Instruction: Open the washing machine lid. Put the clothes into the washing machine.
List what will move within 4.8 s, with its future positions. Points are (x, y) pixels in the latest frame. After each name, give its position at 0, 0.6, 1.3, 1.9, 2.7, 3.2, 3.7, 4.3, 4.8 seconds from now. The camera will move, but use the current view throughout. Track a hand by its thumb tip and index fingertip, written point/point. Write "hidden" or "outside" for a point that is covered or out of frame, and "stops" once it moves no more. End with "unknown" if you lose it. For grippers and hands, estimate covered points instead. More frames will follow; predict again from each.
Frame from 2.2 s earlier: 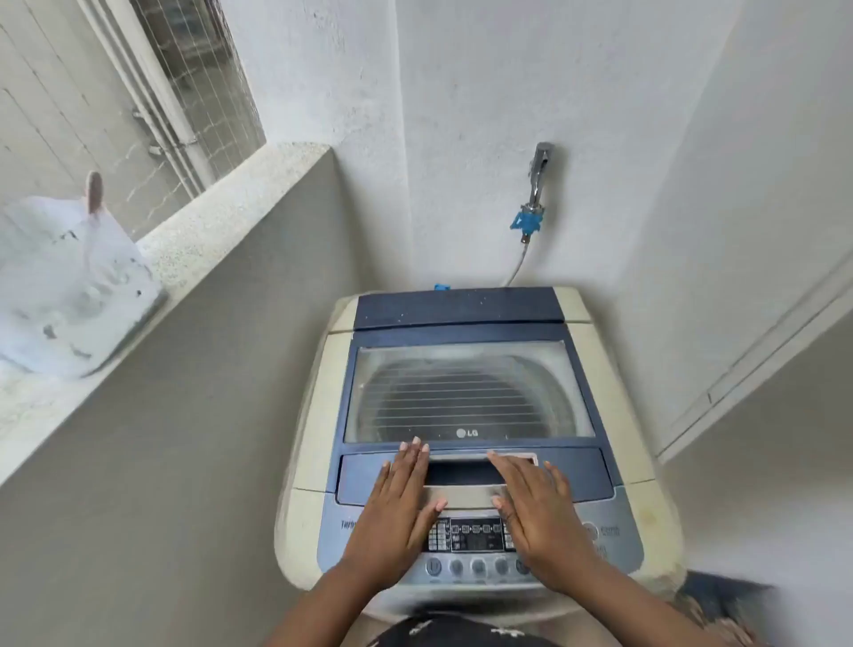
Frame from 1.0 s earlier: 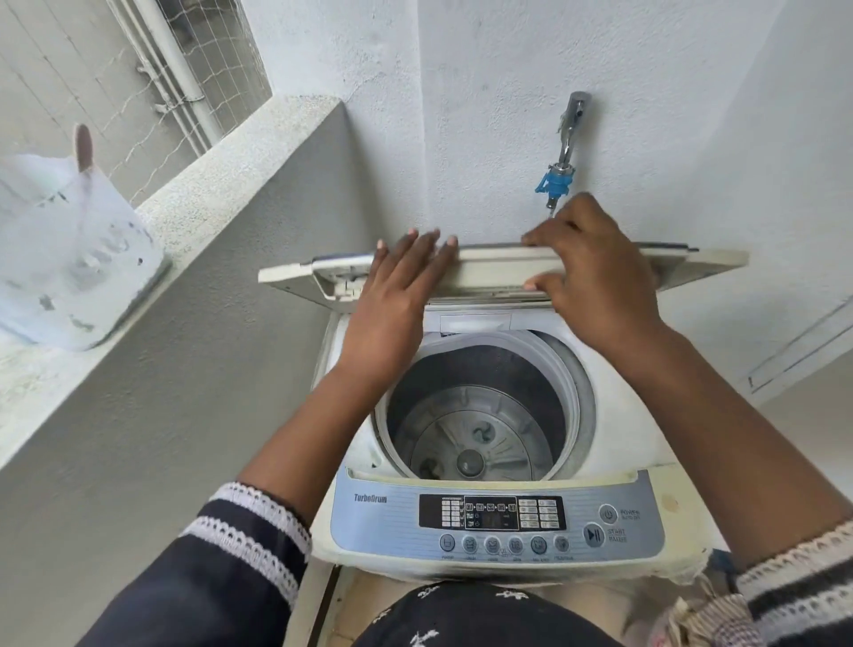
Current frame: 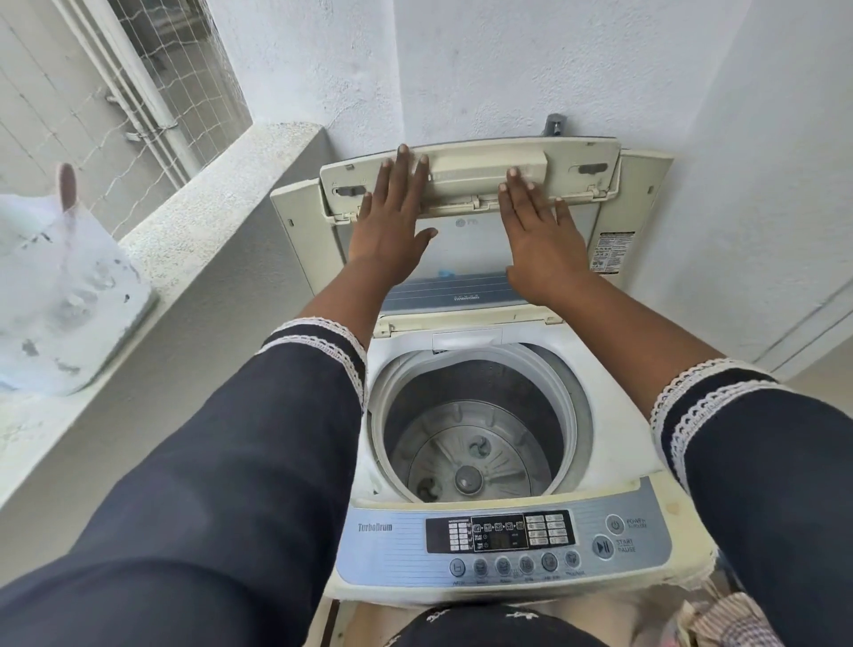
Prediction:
brown and white small-check cloth: (736, 623) (736, 623) (736, 623) (736, 623) (736, 623) (736, 623) outside outside outside
left hand: (431, 229)/(418, 160) (454, 347)/(433, 293) (466, 460)/(448, 416) (582, 558)/(557, 491) outside outside outside outside outside
right hand: (517, 261)/(510, 185) (498, 350)/(499, 286) (510, 486)/(518, 431) (640, 578)/(648, 528) outside outside outside outside outside

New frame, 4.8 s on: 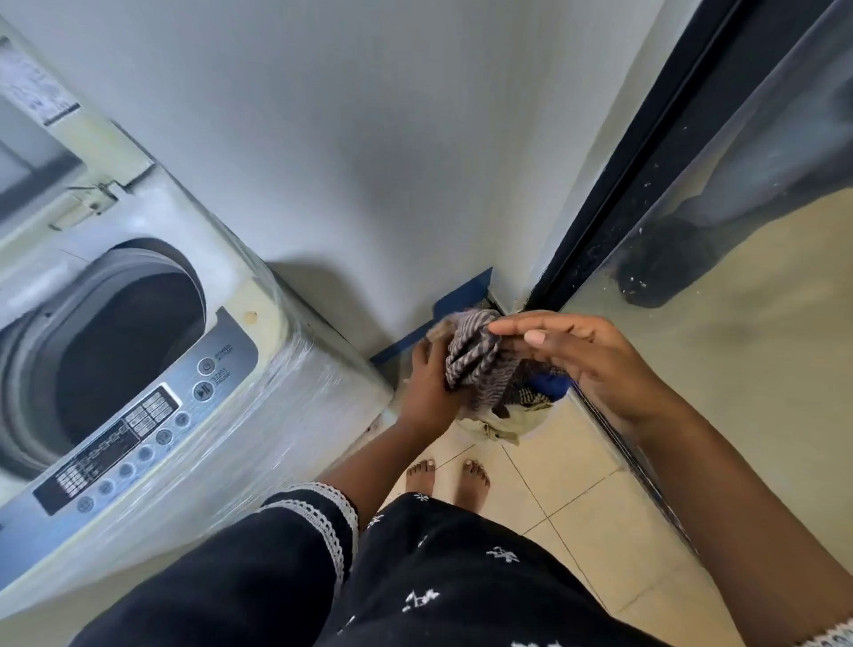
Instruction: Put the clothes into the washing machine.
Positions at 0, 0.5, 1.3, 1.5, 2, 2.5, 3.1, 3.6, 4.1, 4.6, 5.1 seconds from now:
brown and white small-check cloth: (477, 355) (453, 356) (383, 347) (308, 349) (137, 353) (132, 387) (132, 387) hidden hidden hidden hidden
left hand: (483, 385)/(452, 333) (422, 373)/(423, 334) (359, 364)/(366, 357) (264, 357)/(279, 355) (72, 368)/(104, 368) (69, 390)/(84, 390) (163, 353)/(165, 348) (340, 359)/(344, 355) (423, 339)/(424, 337) (457, 355)/(456, 350) (453, 373)/(453, 370)
right hand: (528, 338)/(499, 328) (493, 372)/(501, 314) (392, 361)/(385, 340) (312, 366)/(320, 342) (131, 360)/(140, 347) (109, 367)/(127, 351) (210, 336)/(210, 332) (416, 355)/(409, 350) (501, 352)/(496, 350) (482, 377)/(484, 370) (488, 399)/(488, 392)

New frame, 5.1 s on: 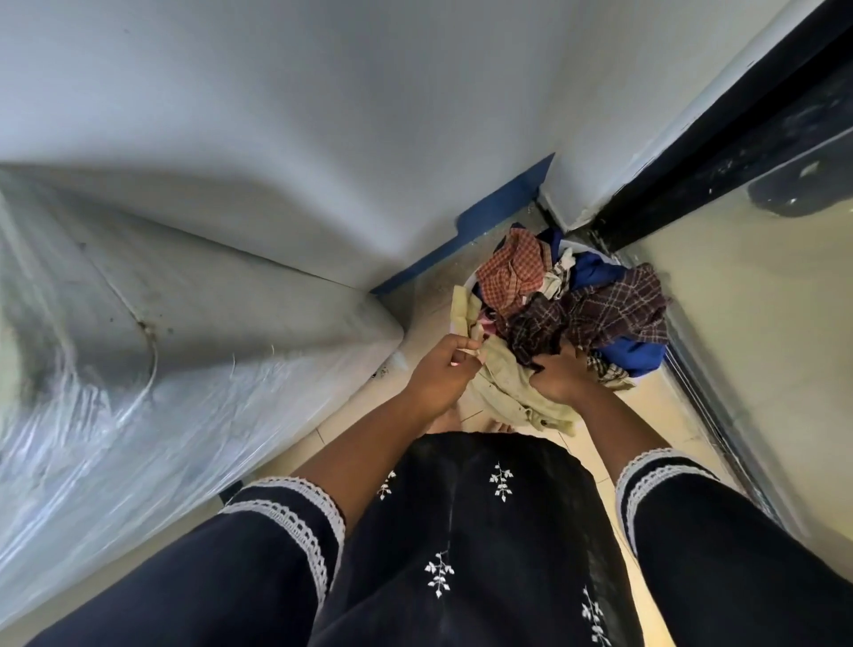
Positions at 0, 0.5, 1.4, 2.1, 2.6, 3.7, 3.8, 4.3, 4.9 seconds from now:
dark maroon plaid cloth: (600, 313) (591, 345) (671, 511) outside outside outside outside outside hidden
left hand: (483, 356)/(482, 349) (508, 418)/(495, 368) (370, 548)/(400, 515) unknown
right hand: (534, 377)/(534, 360) (541, 411)/(534, 378) unknown

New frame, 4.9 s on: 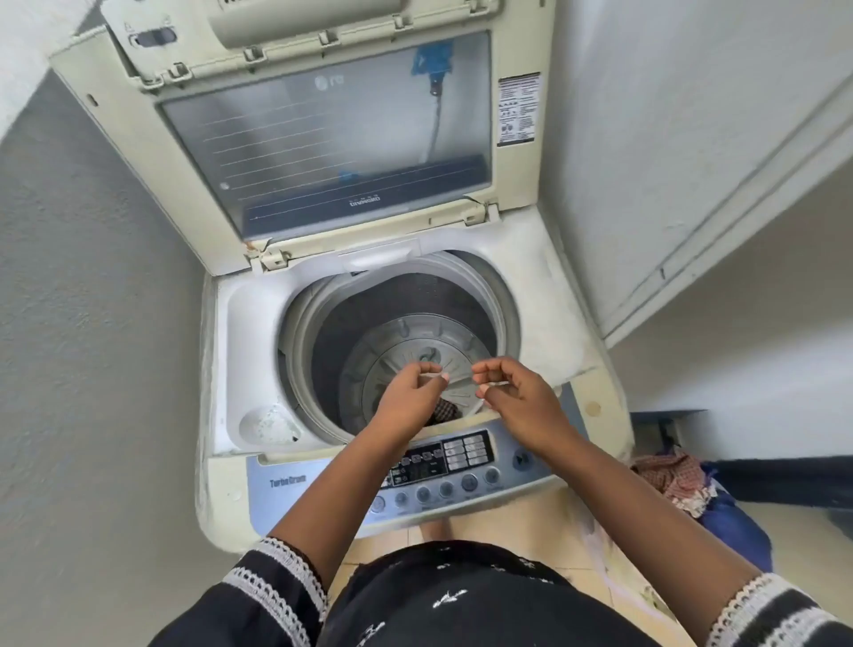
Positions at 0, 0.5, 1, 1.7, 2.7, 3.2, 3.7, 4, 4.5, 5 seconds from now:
red-orange checked cloth: (670, 475) (670, 475) (670, 475) (670, 475) (749, 532) (800, 567) (770, 585) (755, 567) (806, 557) (770, 539)
left hand: (446, 375)/(445, 370) (648, 454)/(654, 439) (768, 561)/(766, 550) (680, 508)/(675, 500) (745, 543)/(737, 526) (797, 605)/(789, 567) outside/(852, 601) outside/(803, 588) outside outside
right hand: (481, 389)/(471, 374) (693, 497)/(688, 478) (827, 607)/(815, 587) (690, 523)/(683, 508) (792, 562)/(785, 557) outside outside outside outside outside

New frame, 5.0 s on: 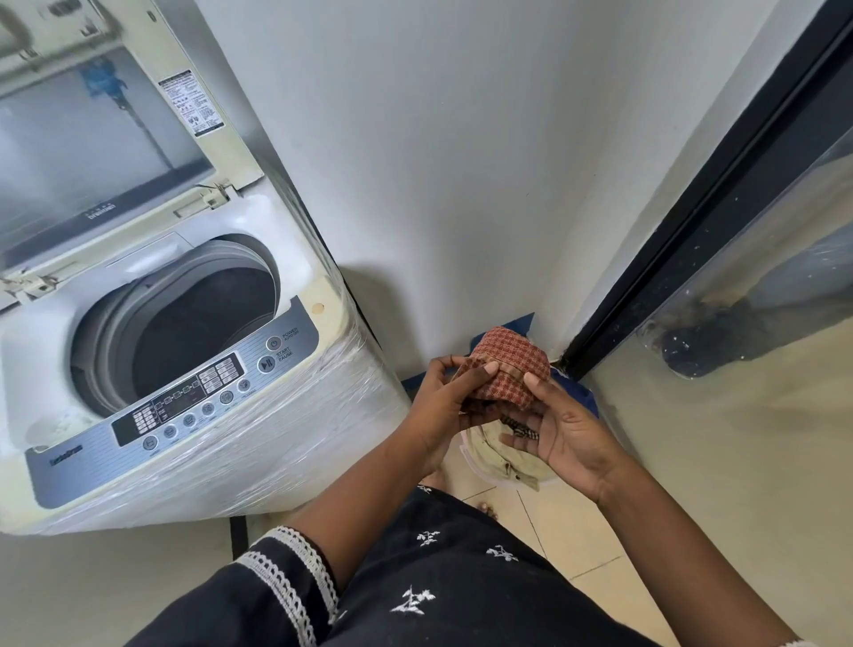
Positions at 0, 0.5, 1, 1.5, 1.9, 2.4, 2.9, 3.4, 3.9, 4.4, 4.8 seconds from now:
red-orange checked cloth: (508, 367) (470, 372) (377, 343) (284, 342) (279, 383) (242, 370) (242, 370) (242, 370) hidden hidden hidden
left hand: (496, 369)/(479, 362) (446, 366)/(430, 363) (289, 343)/(289, 335) (164, 322)/(170, 323) (158, 340)/(172, 352) (157, 336)/(165, 342) (256, 289)/(261, 291) (421, 340)/(422, 341) (486, 380)/(487, 376) (490, 368)/(490, 363) (480, 383)/(482, 379)
right hand: (525, 381)/(512, 368) (478, 379)/(469, 368) (338, 338)/(329, 328) (215, 317)/(210, 307) (187, 338)/(201, 326) (182, 335)/(179, 326) (284, 289)/(273, 281) (495, 354)/(489, 345) (568, 400)/(564, 393) (522, 385)/(524, 381) (503, 419)/(502, 400)

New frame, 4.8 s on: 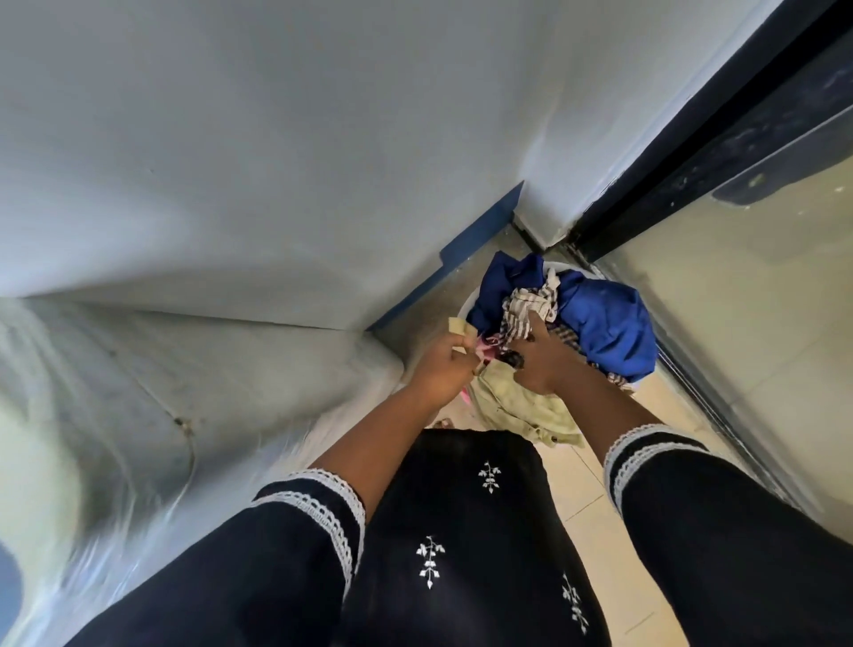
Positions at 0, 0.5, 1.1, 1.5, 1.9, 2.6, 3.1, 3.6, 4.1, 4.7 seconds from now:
cream and brown checked cloth: (526, 310) (524, 339) (597, 508) (646, 501) (609, 570) outside outside outside outside outside
left hand: (476, 358)/(477, 349) (498, 404)/(486, 367) (608, 580)/(495, 376) (509, 518)/(518, 480) (507, 630)/(547, 605) outside/(505, 646) outside outside outside outside
right hand: (519, 377)/(510, 343) (500, 397)/(505, 388) unknown

